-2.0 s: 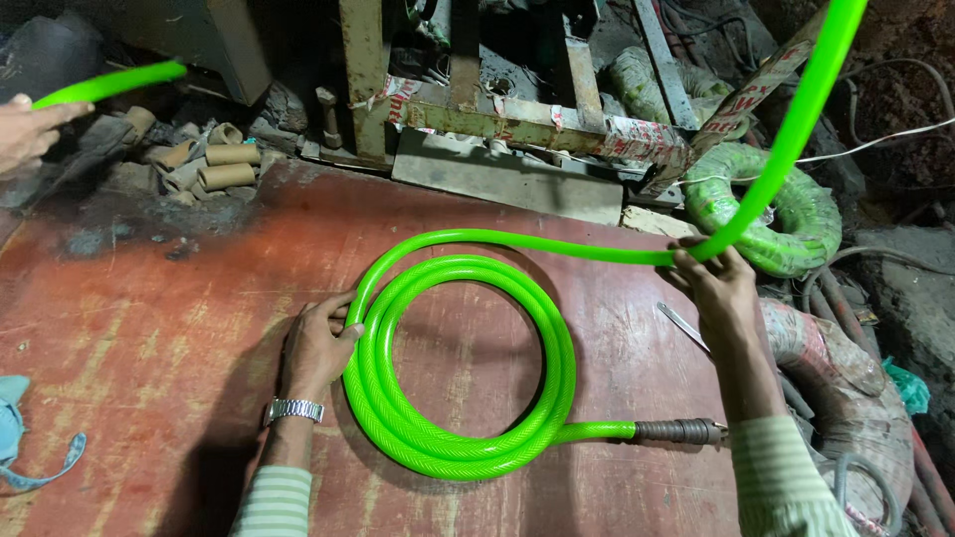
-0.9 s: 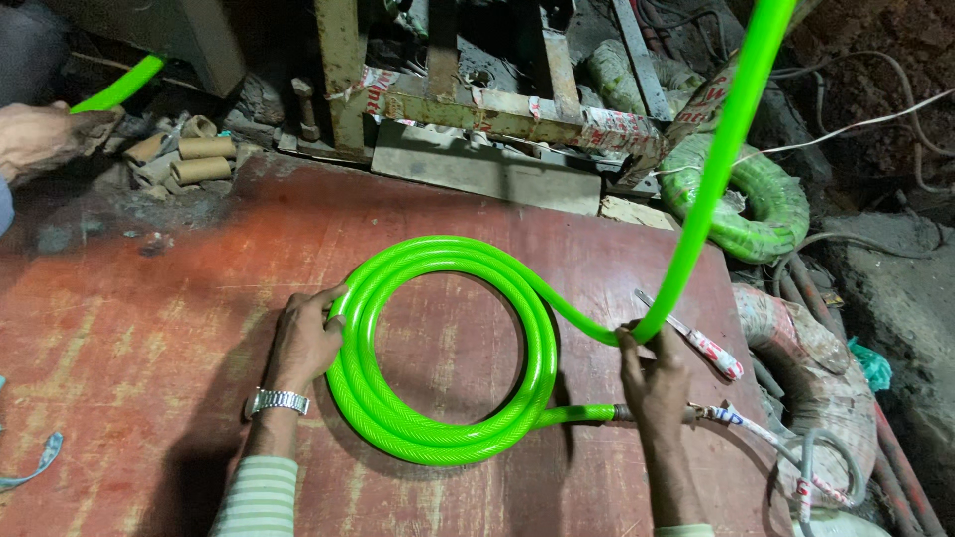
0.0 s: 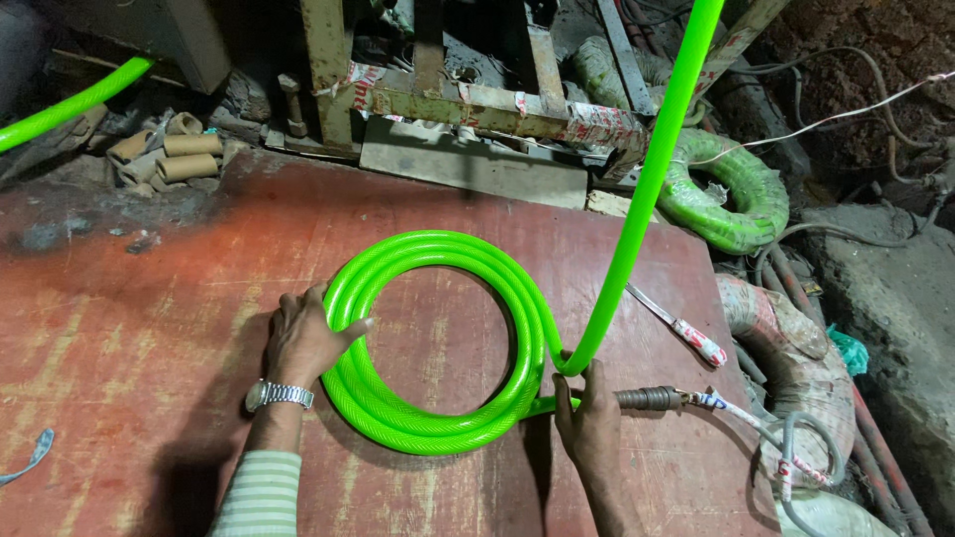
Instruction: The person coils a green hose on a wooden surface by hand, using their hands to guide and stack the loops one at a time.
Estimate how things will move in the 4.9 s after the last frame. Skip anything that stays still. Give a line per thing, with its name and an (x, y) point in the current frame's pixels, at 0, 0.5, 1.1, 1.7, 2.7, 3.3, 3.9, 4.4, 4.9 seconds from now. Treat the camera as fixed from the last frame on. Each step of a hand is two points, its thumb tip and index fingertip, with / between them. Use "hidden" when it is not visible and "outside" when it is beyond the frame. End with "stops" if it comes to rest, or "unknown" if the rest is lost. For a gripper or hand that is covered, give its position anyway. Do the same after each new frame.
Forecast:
bright green hose: (436, 248) (436, 248) (438, 248) (439, 248) (456, 247) stops
left hand: (372, 326)/(322, 284) (371, 337)/(324, 286) (340, 316)/(326, 292) (332, 318)/(324, 287) (434, 301)/(435, 257) (412, 305)/(411, 260) (389, 287)/(385, 230) (377, 272)/(391, 267) (349, 270)/(353, 233)
right hand: (559, 378)/(566, 357) (550, 390)/(559, 365) (542, 406)/(555, 370) (537, 419)/(545, 378) (533, 421)/(535, 382) (545, 386)/(562, 366) (558, 386)/(579, 361) (566, 388)/(579, 362) (535, 397)/(559, 372)

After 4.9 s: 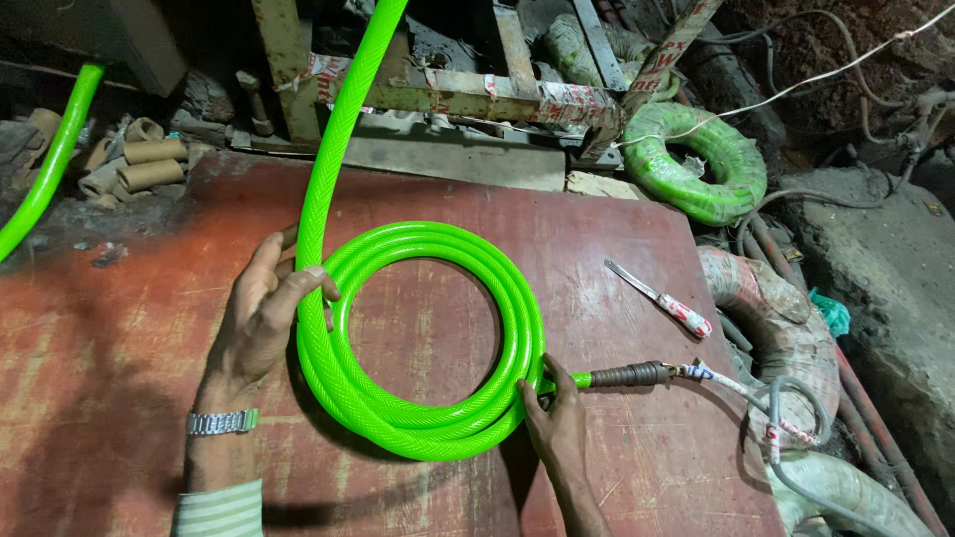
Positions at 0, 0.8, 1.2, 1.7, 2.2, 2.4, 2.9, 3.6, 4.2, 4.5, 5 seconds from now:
bright green hose: (425, 240) (419, 240) (419, 240) (416, 241) (415, 242) (416, 241) (417, 241) (411, 241) stops
left hand: (318, 268)/(320, 230) (301, 270)/(294, 295) (295, 289)/(296, 315) (277, 295)/(272, 315) (283, 308)/(274, 299) (285, 311)/(273, 303) (287, 311)/(275, 301) (291, 313)/(290, 291) (296, 305)/(288, 272) (292, 312)/(298, 274) (296, 313)/(297, 275)
right hand: (524, 382)/(546, 355) (510, 395)/(545, 361) (510, 406)/(546, 362) (507, 404)/(546, 362) (422, 476)/(436, 450) (431, 471)/(433, 451) (435, 473)/(432, 448) (425, 465)/(433, 430) (460, 233)/(462, 212) (500, 46)/(541, 31) (528, 37)/(537, 36)

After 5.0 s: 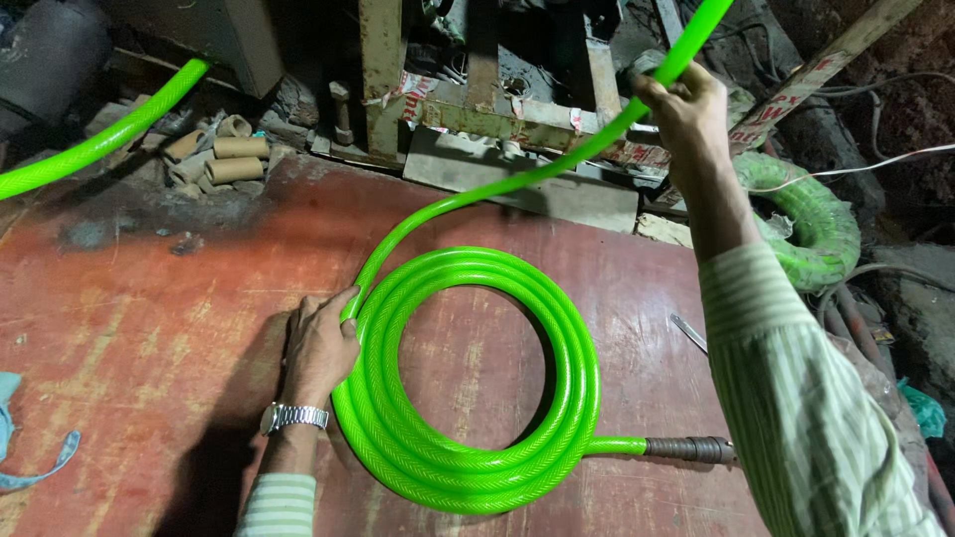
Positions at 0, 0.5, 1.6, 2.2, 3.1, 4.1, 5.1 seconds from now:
left hand: (349, 326)/(356, 287) (344, 325)/(354, 285) (349, 325)/(365, 296) (350, 324)/(363, 294) (326, 318)/(338, 293) (347, 322)/(354, 296) (626, 277)/(597, 229)
right hand: (638, 79)/(645, 78) (715, 167)/(731, 160) (689, 254)/(713, 248) (672, 291)/(694, 286) (636, 348)/(666, 349) (617, 399)/(641, 386) (598, 445)/(606, 392)

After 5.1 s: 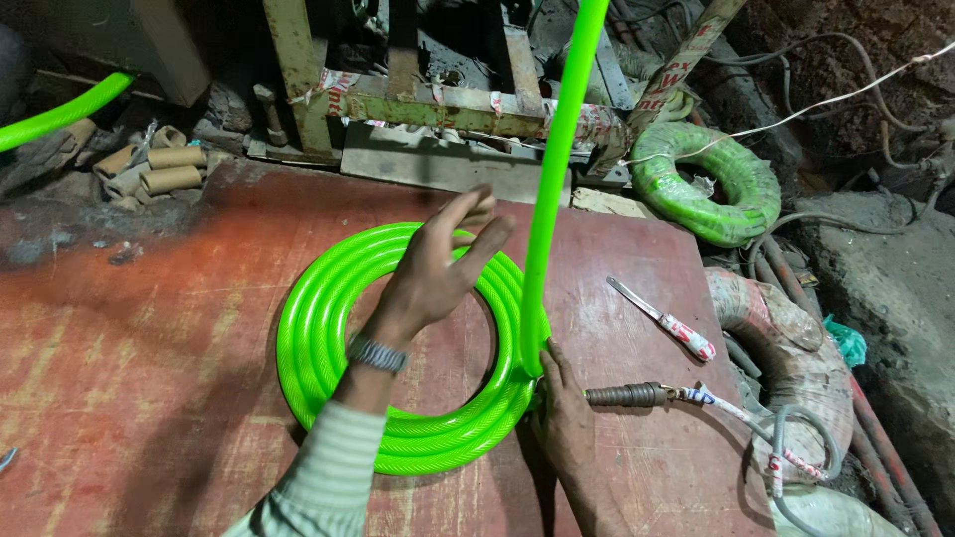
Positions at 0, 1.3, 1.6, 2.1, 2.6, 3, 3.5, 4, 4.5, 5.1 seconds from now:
bright green hose: (410, 245) (435, 246) (437, 247) (442, 249) (435, 248) (430, 249) (425, 249) (425, 249) (420, 249) (418, 251)
left hand: (506, 224)/(493, 191) (449, 283)/(457, 258) (442, 300)/(443, 252) (409, 304)/(422, 282) (374, 364)/(376, 309) (361, 355)/(368, 327) (363, 367)/(381, 338) (353, 382)/(377, 357) (320, 359)/(302, 288) (290, 344)/(303, 317)
right hand: (539, 398)/(541, 348) (533, 370)/(561, 350) (536, 375)/(557, 357) (541, 376)/(561, 357) (563, 360)/(582, 338) (545, 381)/(560, 355) (536, 391)/(556, 362) (528, 399)/(552, 370) (515, 417)/(551, 391) (513, 423)/(546, 390)

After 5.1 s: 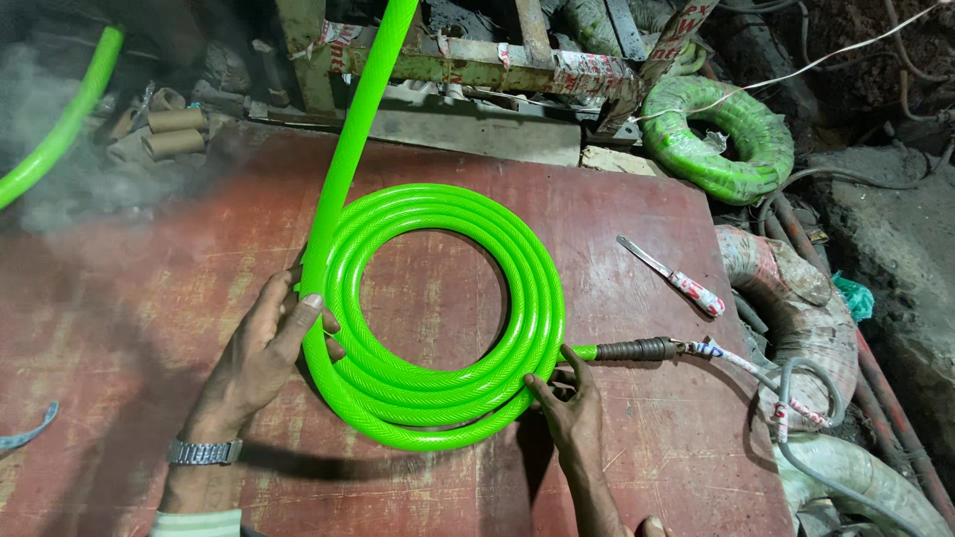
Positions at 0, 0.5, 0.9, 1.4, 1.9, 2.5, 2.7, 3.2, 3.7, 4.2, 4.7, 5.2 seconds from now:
bright green hose: (433, 207) (429, 208) (428, 208) (429, 207) (418, 208) (417, 207) (415, 208) (415, 208) (411, 207) (411, 205) (400, 199) (409, 203)
left hand: (313, 298)/(323, 273) (301, 309)/(303, 323) (288, 320)/(288, 327) (282, 316)/(269, 322) (278, 325)/(259, 290) (283, 322)/(277, 249) (290, 293)/(293, 254) (286, 295)/(290, 261) (285, 293)/(291, 262) (290, 291)/(295, 261) stops
right hand: (530, 376)/(561, 345) (523, 382)/(562, 345) (523, 381)/(564, 345) (494, 389)/(505, 372) (442, 441)/(428, 420) (434, 448)/(432, 422) (392, 461)/(396, 433) (381, 451)/(368, 421) (363, 439)/(376, 430) (423, 154)/(432, 137) outside (553, 65)/(569, 46)

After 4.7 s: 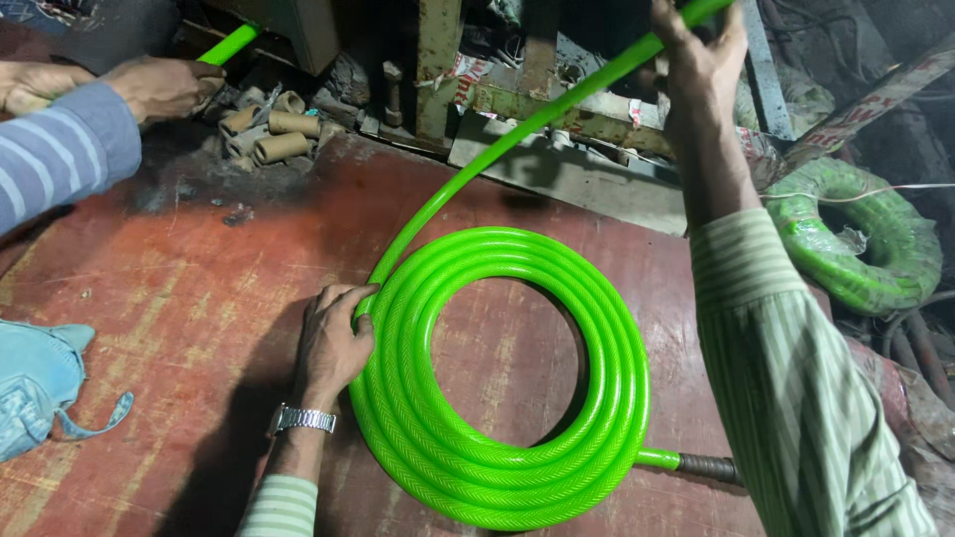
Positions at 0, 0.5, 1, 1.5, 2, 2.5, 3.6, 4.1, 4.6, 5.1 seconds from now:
bright green hose: (501, 252) (505, 254) (506, 253) (512, 251) (511, 249) (513, 250) (523, 254) (526, 258) (588, 282) (612, 299)
left hand: (361, 320)/(375, 286) (363, 321)/(381, 287) (361, 319)/(376, 285) (362, 320)/(378, 286) (361, 318)/(374, 284) (361, 319)/(375, 285) (416, 332)/(409, 296) (508, 303)/(511, 294) (777, 152)/(701, 97) (728, 193)/(711, 156)
right hand: (656, 2)/outside (700, 136)/(723, 119) (710, 188)/(726, 179) (693, 229)/(711, 218) (685, 255)/(702, 250) (670, 289)/(684, 282) (787, 309)/(817, 281) (686, 338)/(716, 316) (644, 365)/(667, 345) (618, 384)/(645, 369)

